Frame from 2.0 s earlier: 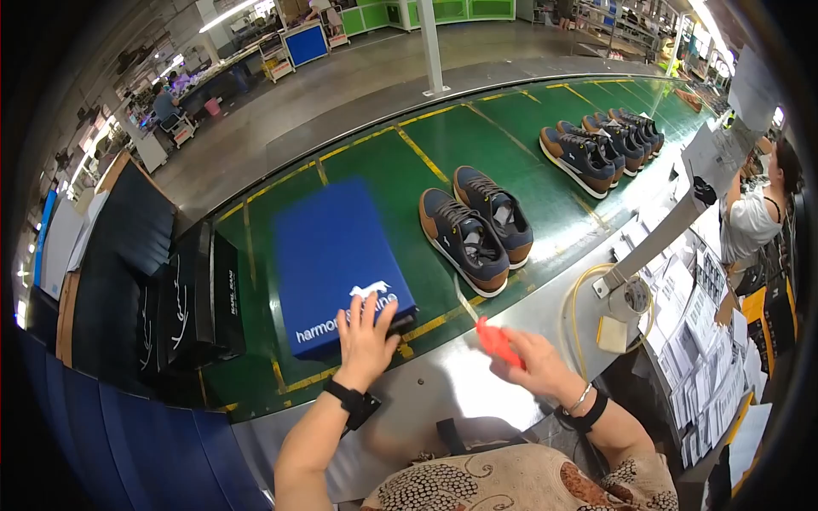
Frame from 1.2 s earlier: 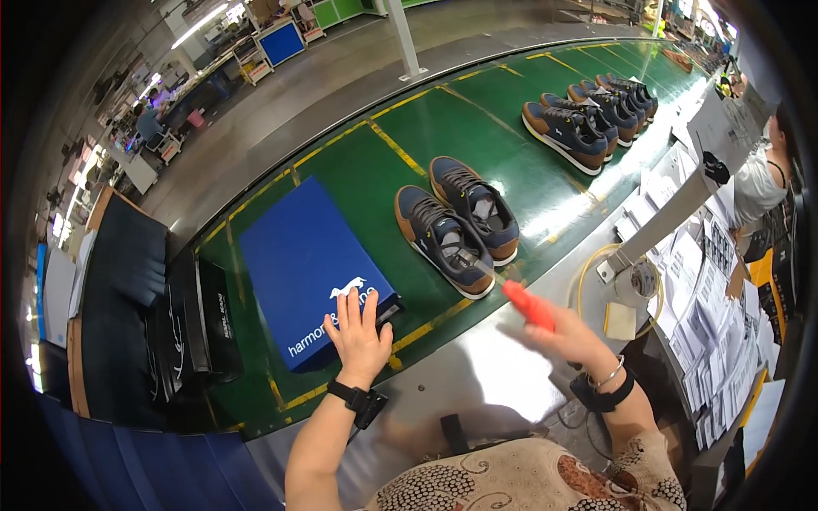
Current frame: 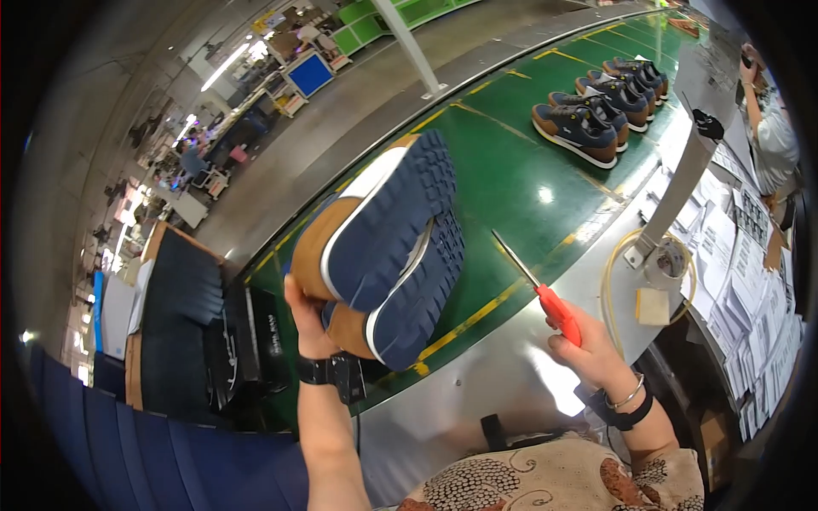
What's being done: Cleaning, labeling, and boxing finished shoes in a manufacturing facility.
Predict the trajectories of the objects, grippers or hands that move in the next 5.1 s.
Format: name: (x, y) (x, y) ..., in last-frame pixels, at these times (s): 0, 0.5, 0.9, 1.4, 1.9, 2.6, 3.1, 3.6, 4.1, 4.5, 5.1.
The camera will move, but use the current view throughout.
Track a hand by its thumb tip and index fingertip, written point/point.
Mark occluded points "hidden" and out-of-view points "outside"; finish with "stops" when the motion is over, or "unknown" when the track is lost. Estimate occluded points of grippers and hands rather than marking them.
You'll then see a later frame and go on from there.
red air blow gun: (559, 314) (430, 390) (443, 407) (498, 363) (516, 341) stops
navy and brown sneaker: (412, 291) (339, 355) (306, 377) (314, 357) (300, 336) (443, 438) (516, 439) (522, 434) (524, 431) (536, 425) (547, 419)
navy and brown sneaker: (373, 220) (263, 307) (222, 342) (288, 292) (317, 304) stops
beige cleaning pad: (652, 305) (652, 305) (652, 305) (652, 305) (659, 292) (561, 398) (563, 478) (536, 438) (544, 424) (541, 459) (530, 438)
left hand: (280, 276)/(318, 249) (220, 414)/(230, 359) (251, 463)/(249, 410) (297, 337)/(286, 322) (322, 363)/(293, 336) (349, 373)/(382, 359) (463, 360)/(508, 352) (468, 353)/(517, 344) (477, 352)/(521, 341) (501, 344)/(542, 341) (516, 337)/(553, 334)
right hand: (549, 344)/(548, 301) (463, 401)/(434, 362) (468, 423)/(449, 387) (507, 368)/(513, 338) (660, 304)/(673, 287) (568, 387)/(568, 359) (565, 484)/(579, 463) (536, 422)/(554, 404) (545, 409)/(566, 395) (544, 449)/(558, 440) (532, 424)/(552, 416)

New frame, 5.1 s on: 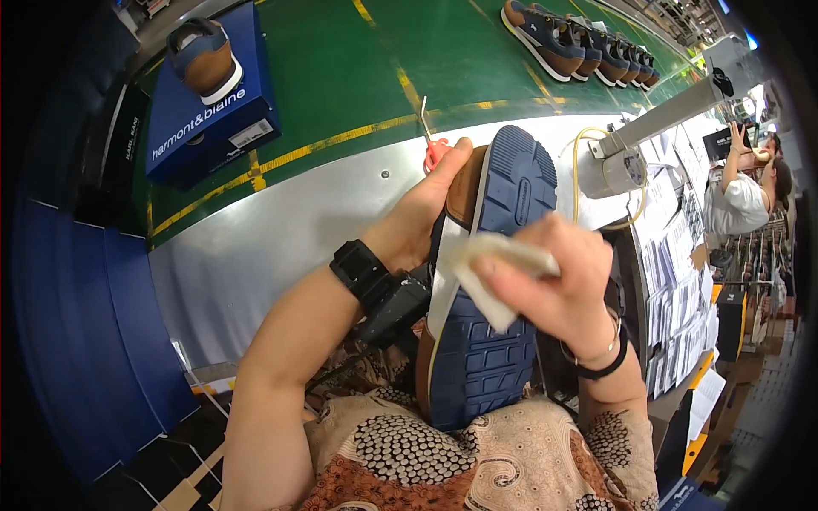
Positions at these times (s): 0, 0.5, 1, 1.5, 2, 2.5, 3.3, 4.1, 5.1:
navy and brown sneaker: (486, 275) (494, 269) (506, 268) (510, 266) (510, 260) (512, 255) (504, 243) (508, 240) (508, 229)
beige cleaning pad: (496, 275) (495, 278) (505, 278) (509, 279) (513, 267) (509, 247) (551, 272) (520, 224) (541, 236)
left hand: (466, 140)/(510, 163) (479, 143)/(517, 167) (507, 147)/(544, 170) (516, 149)/(545, 177) (509, 147)/(544, 174) (510, 142)/(544, 169) (481, 135)/(519, 150) (494, 129)/(527, 147) (489, 126)/(526, 143)
right hand: (478, 265)/(517, 257) (482, 272)/(514, 263) (488, 274)/(536, 268) (497, 275)/(529, 264) (498, 272)/(534, 255) (496, 251)/(529, 236) (539, 278)/(566, 262) (505, 224)/(542, 217) (533, 237)/(559, 236)

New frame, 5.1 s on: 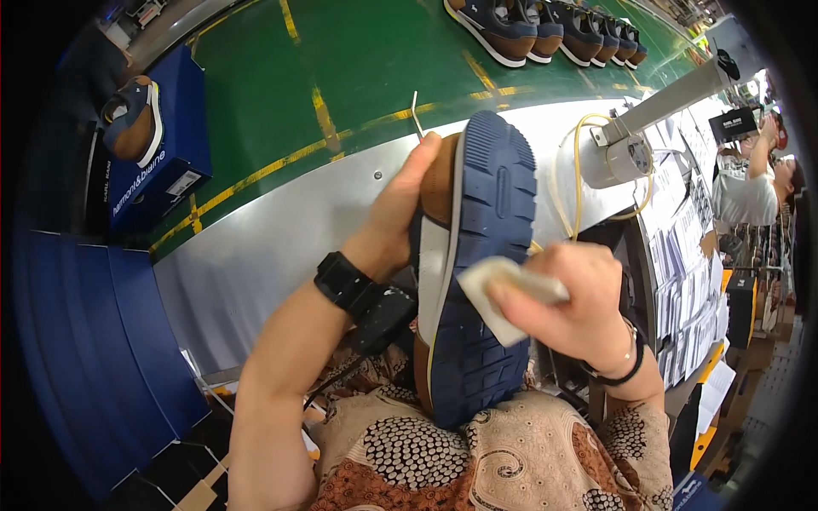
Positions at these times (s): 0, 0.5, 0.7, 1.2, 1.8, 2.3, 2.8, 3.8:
red air blow gun: (413, 169) (413, 169) (413, 169) (413, 169) (413, 169) (413, 169) (486, 146) (422, 153)
navy and brown sneaker: (473, 268) (458, 256) (443, 255) (444, 249) (451, 234) (376, 175) (193, 132) hidden
beige cleaning pad: (506, 296) (518, 319) (532, 350) (522, 276) (508, 321) (539, 154) (565, 158) (565, 158)
left hand: (439, 132)/(494, 148) (404, 118)/(479, 135) (368, 128)/(439, 139) (367, 124)/(440, 138) (374, 112)/(451, 134) (276, 89)/(329, 87) (91, 110)/(130, 90) (83, 76)/(82, 63)
right hand: (496, 294)/(534, 291) (502, 322)/(533, 326) (516, 347)/(544, 333) (503, 260)/(533, 262) (495, 320)/(526, 307) (539, 133)/(564, 125) (489, 209)/(489, 161) (444, 215)/(437, 168)

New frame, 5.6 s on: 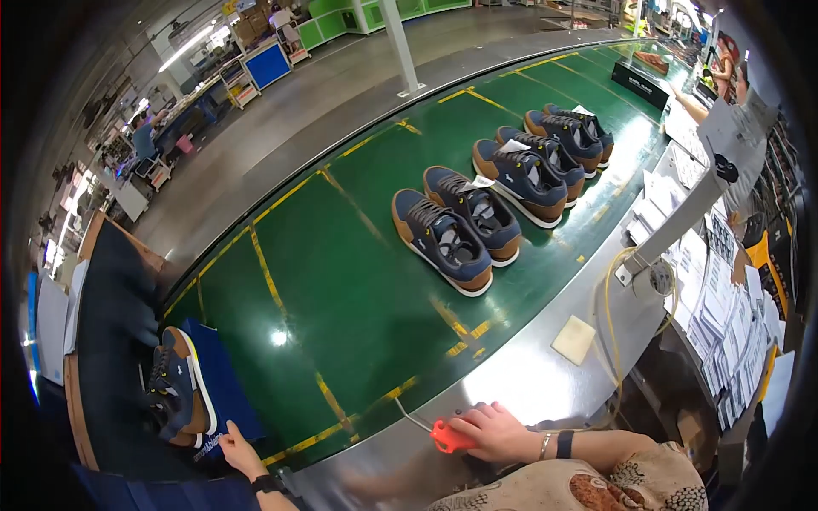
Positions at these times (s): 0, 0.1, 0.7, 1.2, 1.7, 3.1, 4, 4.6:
red air blow gun: (452, 438) (454, 435) (426, 485) (438, 471) (459, 466) stops
blue shoe box: hidden hidden hidden hidden hidden (287, 354) (268, 350) (274, 355)
white barcode label: (479, 184) (479, 184) (479, 184) (479, 184) (479, 184) (423, 220) (331, 321) (328, 332)
right hand: (471, 449)/(452, 421) (466, 450)/(447, 422) (455, 460)/(437, 433) (458, 460)/(447, 437) (463, 319)/(457, 305) (426, 207)/(441, 199) (337, 317)/(334, 290) (328, 326)/(327, 287)

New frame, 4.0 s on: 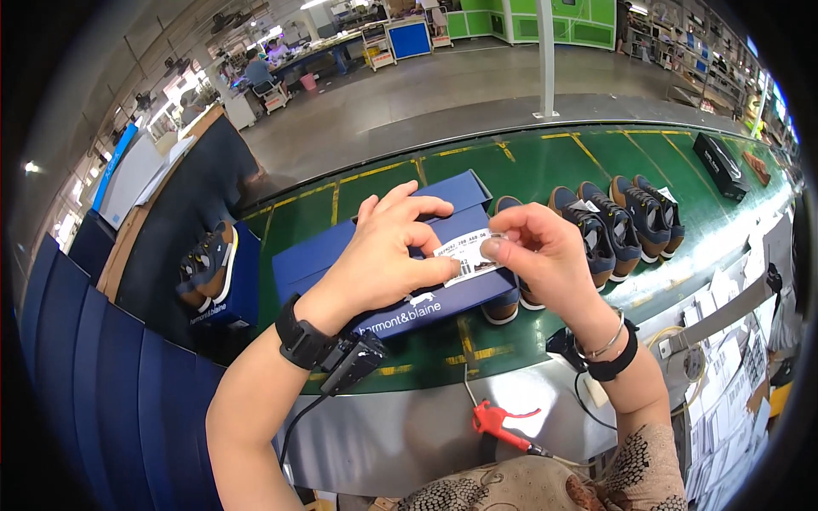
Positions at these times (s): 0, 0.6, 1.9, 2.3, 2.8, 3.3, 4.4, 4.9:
red air blow gun: (495, 424) (495, 424) (489, 419) (511, 334) (540, 306) (567, 347) (495, 410) (524, 402)
blue shoe box: (390, 262) (387, 270) (325, 257) (364, 269) (358, 286) stops
pair of navy and brown sneakers: (511, 287) (511, 287) (511, 287) (511, 287) (483, 259) (476, 226) (342, 270) (342, 270)
blue shoe box: hidden hidden hidden hidden hidden hidden (55, 344) (158, 244)
white barcode label: (468, 255) (455, 266) (296, 213) hidden hidden hidden (385, 331) (385, 331)
left hand: (448, 275)/(428, 270) (429, 281)/(405, 278) (272, 211)/(254, 185) (393, 341)/(387, 311) (479, 311)/(464, 281) (452, 203)/(451, 218) unknown
right hand: (487, 247)/(492, 229) (471, 254)/(479, 228) (495, 450)/(491, 411) (505, 363)/(509, 324) (527, 332)/(535, 305) (541, 374)/(548, 340) (501, 424)/(501, 388) (547, 363)/(548, 342)

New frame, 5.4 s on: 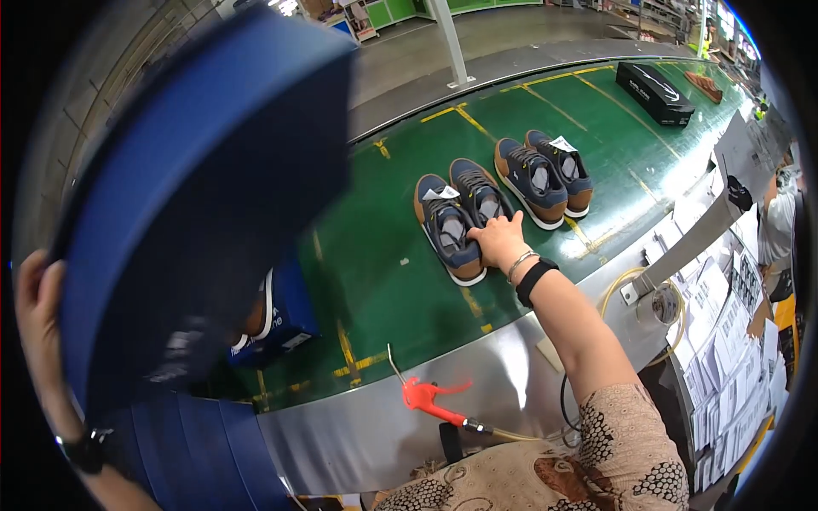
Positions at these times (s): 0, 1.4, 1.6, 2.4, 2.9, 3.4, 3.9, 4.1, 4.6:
red air blow gun: (426, 401) (426, 401) (426, 401) (426, 401) (426, 401) (426, 401) (426, 401) (444, 389) (479, 297)
blue shoe box: (198, 204) (320, 255) (316, 261) (301, 280) (296, 280) (289, 286) (313, 344) (328, 303) (317, 281)
white barcode label: (441, 194) (443, 214) (442, 217) (321, 256) (314, 263) (304, 275) (366, 375) hidden hidden
left hand: (51, 262)/(43, 261) (323, 230)/(312, 207) (326, 237)/(316, 212) (340, 268)/(321, 274) (326, 279)/(307, 283) (314, 268)/(298, 251) (352, 368)/(336, 344) (372, 367)/(368, 351) (407, 284)/(405, 280)
right hand: (487, 259)/(471, 238) (457, 200)/(456, 201) (456, 207)/(450, 206) (362, 237)/(365, 218) (351, 242)/(351, 211) (353, 235)/(342, 186) (436, 290)/(437, 250) (472, 406)/(459, 376) (486, 323)/(490, 293)

